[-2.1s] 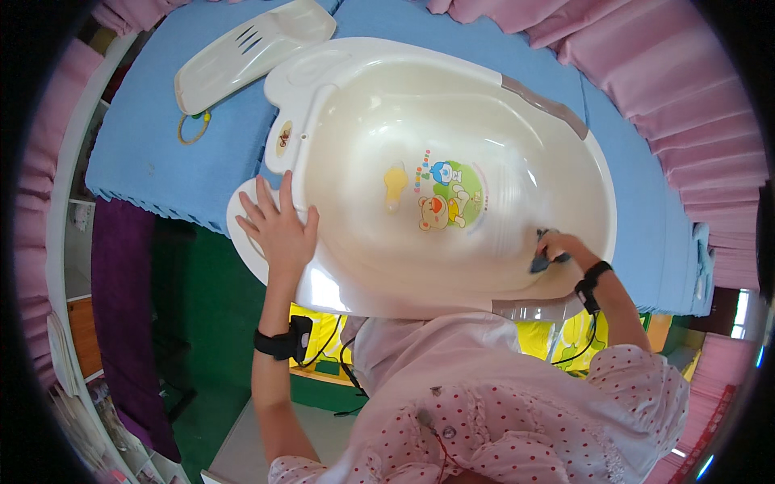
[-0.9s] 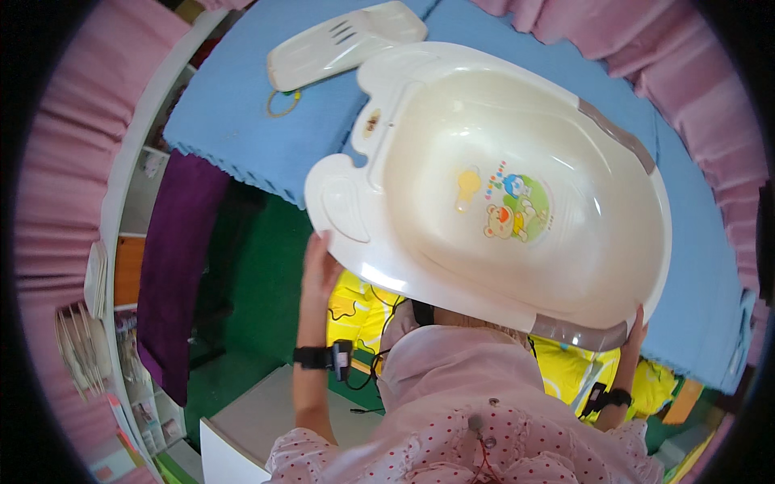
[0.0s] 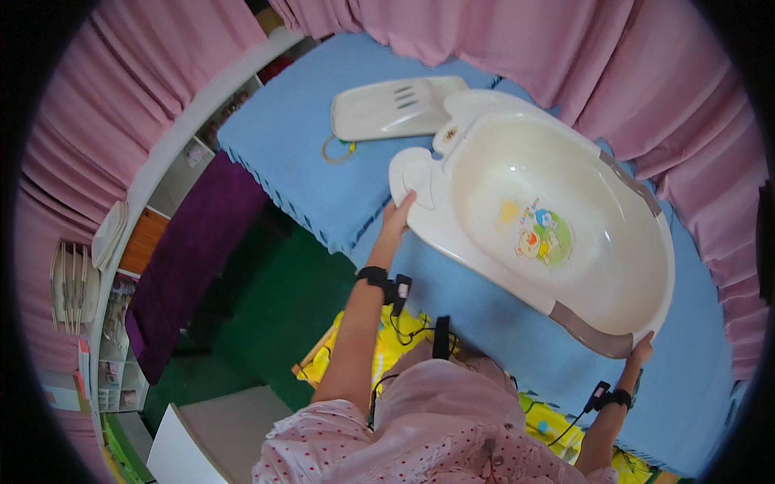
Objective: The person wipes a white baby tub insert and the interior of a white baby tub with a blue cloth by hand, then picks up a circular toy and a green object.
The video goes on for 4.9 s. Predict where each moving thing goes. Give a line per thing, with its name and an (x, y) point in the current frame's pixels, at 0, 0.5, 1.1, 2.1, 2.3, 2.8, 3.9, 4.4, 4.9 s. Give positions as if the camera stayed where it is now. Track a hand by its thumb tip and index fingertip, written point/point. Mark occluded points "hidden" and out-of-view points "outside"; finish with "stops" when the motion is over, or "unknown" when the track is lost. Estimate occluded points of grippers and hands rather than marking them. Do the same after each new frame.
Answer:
white baby bathtub: (539, 224) (527, 216) (532, 206) (532, 207) (532, 209) (532, 219) (537, 207) stops
white slotted tub insert: (397, 106) (397, 106) (397, 106) (397, 106) (397, 106) (403, 98) (439, 24) (518, 192) (519, 228)
left hand: (407, 186)/(409, 192) (314, 274)/(318, 271) (351, 183)/(345, 182) (360, 133)/(350, 132) (355, 123)/(358, 127) (358, 126)/(361, 126) (309, 23)/(303, 12) (457, 193)/(462, 174) (470, 169)/(472, 156)
right hand: (649, 326)/(635, 338) (642, 340)/(639, 336) (574, 315)/(582, 299) (567, 310)/(564, 311) (571, 308)/(568, 309) (567, 311)/(563, 312) (564, 298)/(567, 294) (591, 295)/(616, 295) (630, 312)/(640, 299)

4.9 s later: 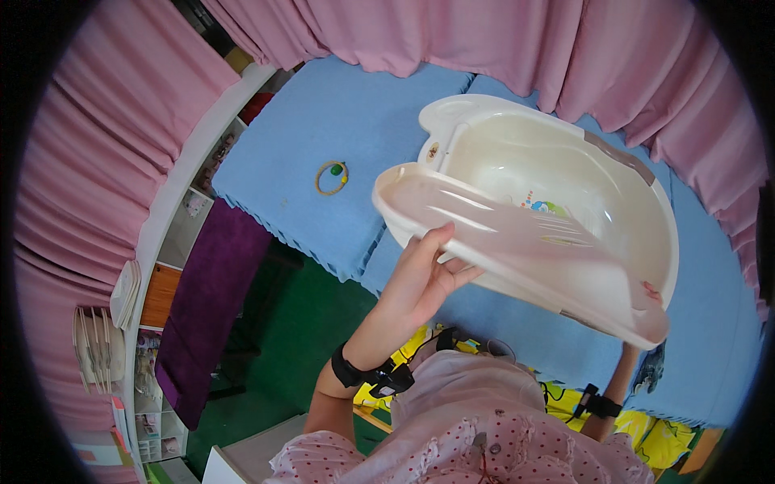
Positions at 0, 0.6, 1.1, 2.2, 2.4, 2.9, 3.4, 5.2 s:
white slotted tub insert: (521, 248) (557, 217) (547, 221) (547, 221) (547, 221) (547, 221) (547, 221) hidden
rope ring with yellow bead: (332, 178) (332, 178) (332, 178) (330, 178) (328, 150) (359, 167) (402, 272) outside
green pear-shaped toy: (337, 169) (337, 169) (337, 169) (337, 169) (337, 169) hidden hidden outside
left hand: (455, 235)/(458, 213) (423, 232)/(429, 227) (378, 206)/(368, 199) (340, 186)/(335, 185) (340, 171)/(337, 162) (357, 194)/(354, 186) (396, 285)/(397, 279) unknown
right hand: (643, 301)/(651, 286) (625, 269)/(645, 253) (589, 308)/(593, 298) (598, 316)/(597, 315) (597, 321)/(597, 321) (601, 289)/(602, 287) (577, 271)/(582, 273) outside

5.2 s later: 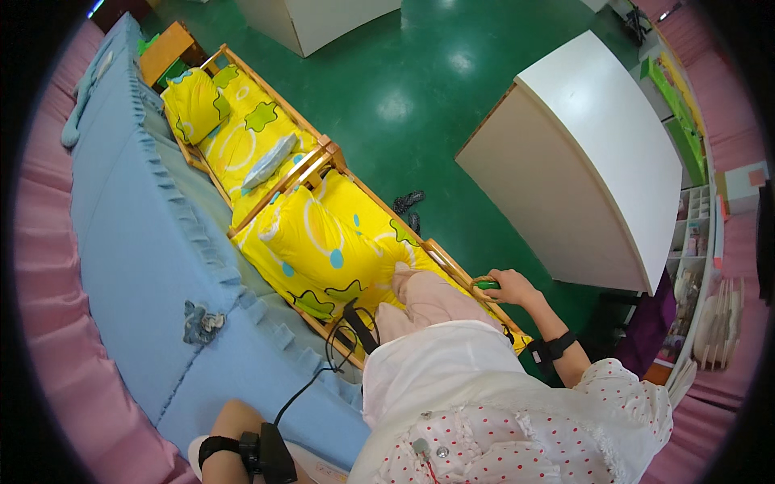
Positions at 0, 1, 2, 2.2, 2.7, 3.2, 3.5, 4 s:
rope ring with yellow bead: (487, 288) (428, 190) (420, 155) (427, 156) (450, 182) (453, 203) (434, 207) (403, 204)
green pear-shaped toy: (487, 286) (435, 195) (426, 149) (432, 148) (447, 167) (450, 188) (428, 193) (393, 190)
right hand: (486, 293)/(492, 282) (438, 204)/(443, 195) (432, 154)/(427, 150) (435, 152)/(430, 147) (455, 169)/(446, 169) (454, 189)/(444, 189) (437, 190)/(426, 192) (402, 189)/(391, 196)

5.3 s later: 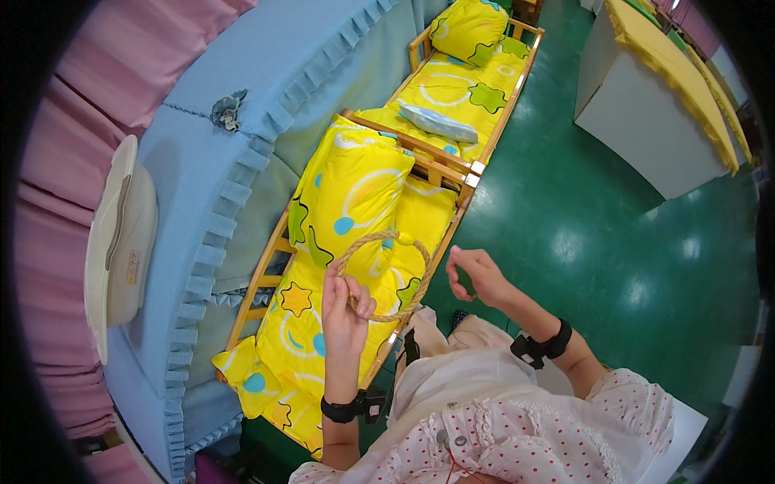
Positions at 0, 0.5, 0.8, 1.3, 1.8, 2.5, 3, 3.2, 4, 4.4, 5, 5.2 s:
rope ring with yellow bead: (383, 276) (494, 339) (539, 319) (620, 295) (700, 223) (757, 243) hidden hidden (758, 234) hidden hidden hidden
green pear-shaped toy: (463, 278) (550, 342) (580, 334) (642, 318) (711, 259) (756, 268) hidden hidden hidden hidden hidden hidden
left hand: (334, 279)/(338, 262) (448, 311)/(455, 294) (504, 308)/(507, 289) (599, 283)/(600, 261) (685, 196)/(689, 185) (756, 225)/(755, 224) unknown
right hand: (451, 254)/(450, 282) (538, 368)/(525, 352) (566, 343)/(563, 340) (635, 312)/(631, 312) (706, 250)/(713, 240) (754, 261)/(759, 265) unknown

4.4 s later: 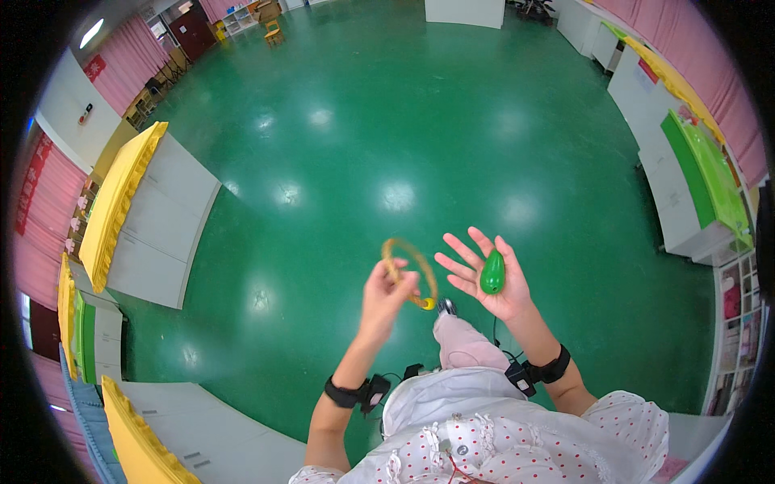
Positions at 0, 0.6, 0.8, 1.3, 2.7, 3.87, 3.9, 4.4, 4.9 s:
rope ring with yellow bead: (409, 273) (298, 180) (309, 138) (336, 32) (260, 44) (252, 33) (251, 34) (262, 16) (245, 23)
green pear-shaped toy: (493, 272) (403, 103) (384, 68) (355, 30) (284, 25) (278, 14) (276, 14) (273, 12) (266, 11)
left hand: (428, 275)/(417, 257) (307, 170)/(305, 175) (318, 124)/(310, 131) (333, 34)/(336, 32) (255, 47)/(254, 46) (252, 33)/(251, 34) (251, 34)/(251, 35) (260, 17)/(260, 18) (242, 23)/(244, 24)
right hand: (501, 237)/(468, 230) (406, 85)/(389, 90) (385, 57)/(370, 60) (361, 23)/(351, 21) (281, 26)/(278, 29) (278, 12)/(278, 14) (276, 13)/(275, 14) (274, 11)/(273, 12) (268, 8)/(266, 10)

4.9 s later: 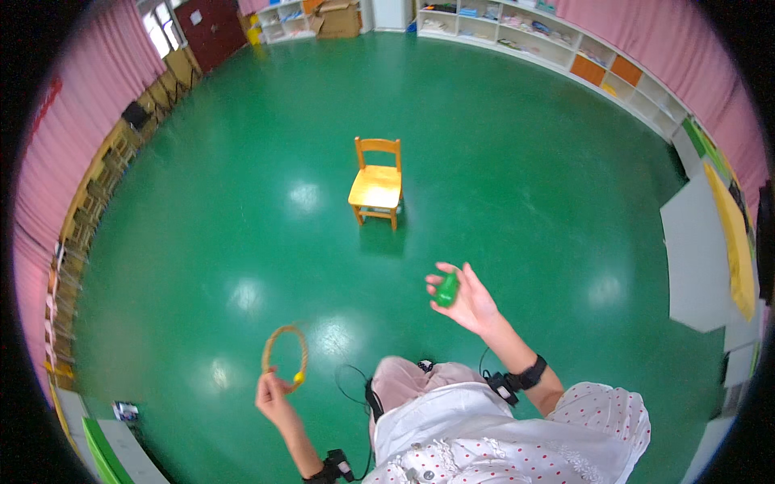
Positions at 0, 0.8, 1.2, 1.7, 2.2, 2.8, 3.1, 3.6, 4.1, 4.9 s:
rope ring with yellow bead: (285, 358) (238, 141) (240, 88) (273, 57) (311, 39) (324, 26) (336, 21) (343, 14) (360, 3) (328, 7)
green pear-shaped toy: (447, 289) (268, 112) (259, 77) (274, 55) (311, 40) (345, 24) (366, 23) (372, 5) (383, 6) (356, 3)
left hand: (270, 375)/(280, 372) (221, 148)/(228, 148) (231, 93)/(236, 92) (272, 60)/(274, 57) (308, 38)/(311, 40) (322, 24)/(324, 25) (335, 18)/(337, 20) (342, 12)/(343, 14) (355, 3)/(357, 4) (328, 7)/(328, 8)
right hand: (464, 265)/(442, 265) (264, 118)/(272, 102) (264, 72)/(261, 73) (268, 57)/(275, 55) (304, 41)/(311, 40) (349, 22)/(345, 24) (372, 21)/(367, 21) (377, 3)/(373, 5) (384, 5)/(383, 7) (356, 2)/(356, 4)

